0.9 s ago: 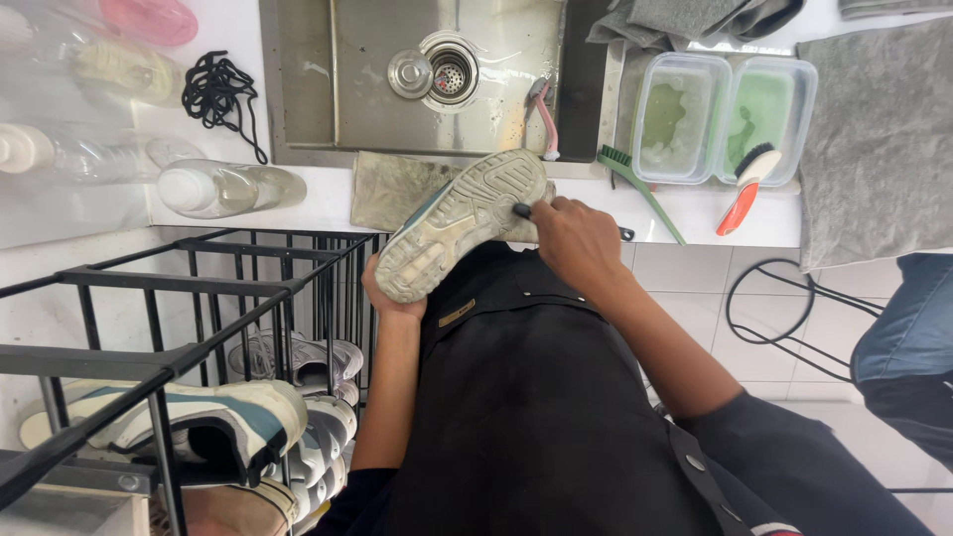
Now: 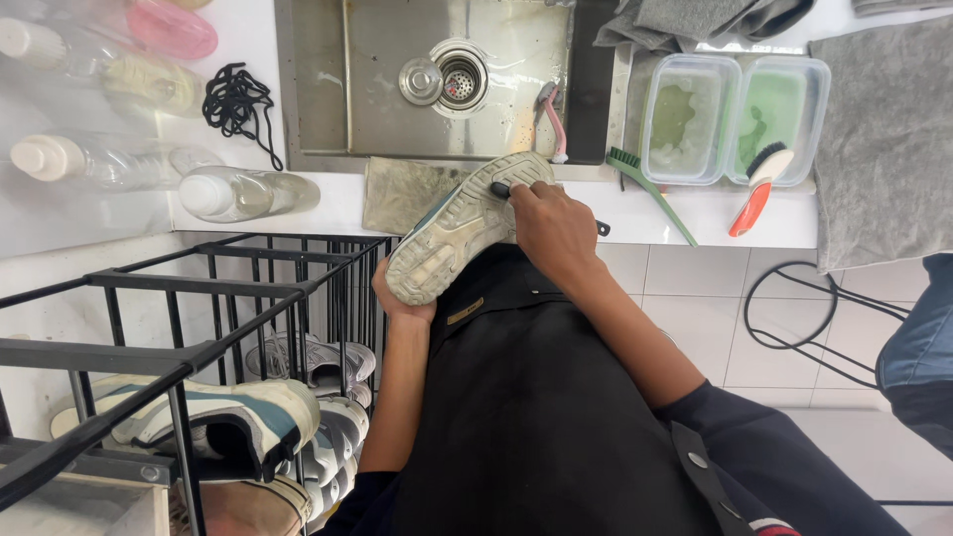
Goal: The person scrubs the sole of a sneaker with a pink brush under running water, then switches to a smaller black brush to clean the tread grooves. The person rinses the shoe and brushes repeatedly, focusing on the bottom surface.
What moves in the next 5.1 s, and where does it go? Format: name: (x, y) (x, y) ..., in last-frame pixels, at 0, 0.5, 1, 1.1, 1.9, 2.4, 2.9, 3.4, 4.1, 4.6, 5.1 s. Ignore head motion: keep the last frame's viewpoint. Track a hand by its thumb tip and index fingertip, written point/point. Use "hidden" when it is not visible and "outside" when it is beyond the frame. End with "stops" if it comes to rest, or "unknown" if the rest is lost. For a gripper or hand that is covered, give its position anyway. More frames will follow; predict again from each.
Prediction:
white and teal sneaker: (465, 226) (467, 227) (474, 231) (473, 233) (496, 244) (493, 236) (495, 241) (494, 238) (505, 207) (481, 217) (470, 208)
small black brush: (551, 210) (562, 212) (565, 226) (551, 214) (607, 224) (579, 258) (576, 268) (599, 236) (611, 214) (618, 177) (593, 145)
left hand: (393, 258)/(412, 247) (392, 252)/(406, 249) (400, 244)/(412, 262) (401, 249)/(411, 264) (418, 254)/(421, 297) (417, 251)/(417, 288) (420, 248)/(425, 286) (418, 248)/(425, 272) (457, 199)/(456, 202) (476, 164)/(463, 177) (452, 162)/(457, 185)
right hand: (524, 209)/(524, 211) (530, 212)/(532, 213) (532, 223)/(531, 221) (519, 214)/(517, 212) (573, 227)/(569, 228) (548, 255)/(545, 258) (539, 268)/(537, 272) (562, 233)/(560, 237) (592, 219)/(585, 206) (558, 202)/(570, 211) (522, 199)/(548, 204)

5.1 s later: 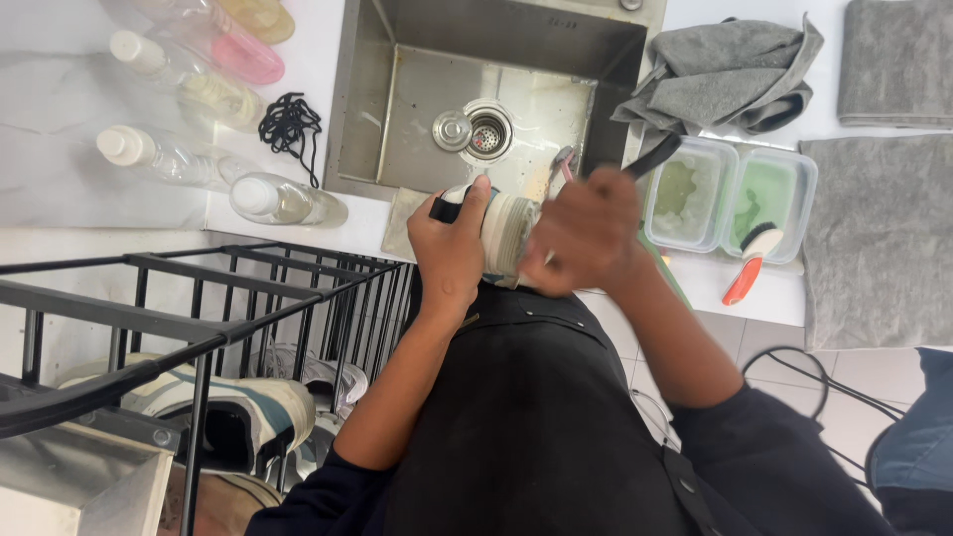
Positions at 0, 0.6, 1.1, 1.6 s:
white and teal sneaker: (491, 232) (484, 223) (486, 226) (499, 213)
small black brush: (608, 188) (603, 136) (575, 176) (637, 166)
left hand: (482, 190)/(482, 211) (472, 177)/(474, 211) (476, 180)/(473, 218) (491, 153)/(478, 206)
right hand: (542, 225)/(563, 234) (528, 199)/(567, 201) (541, 175)/(556, 206) (533, 225)/(566, 241)

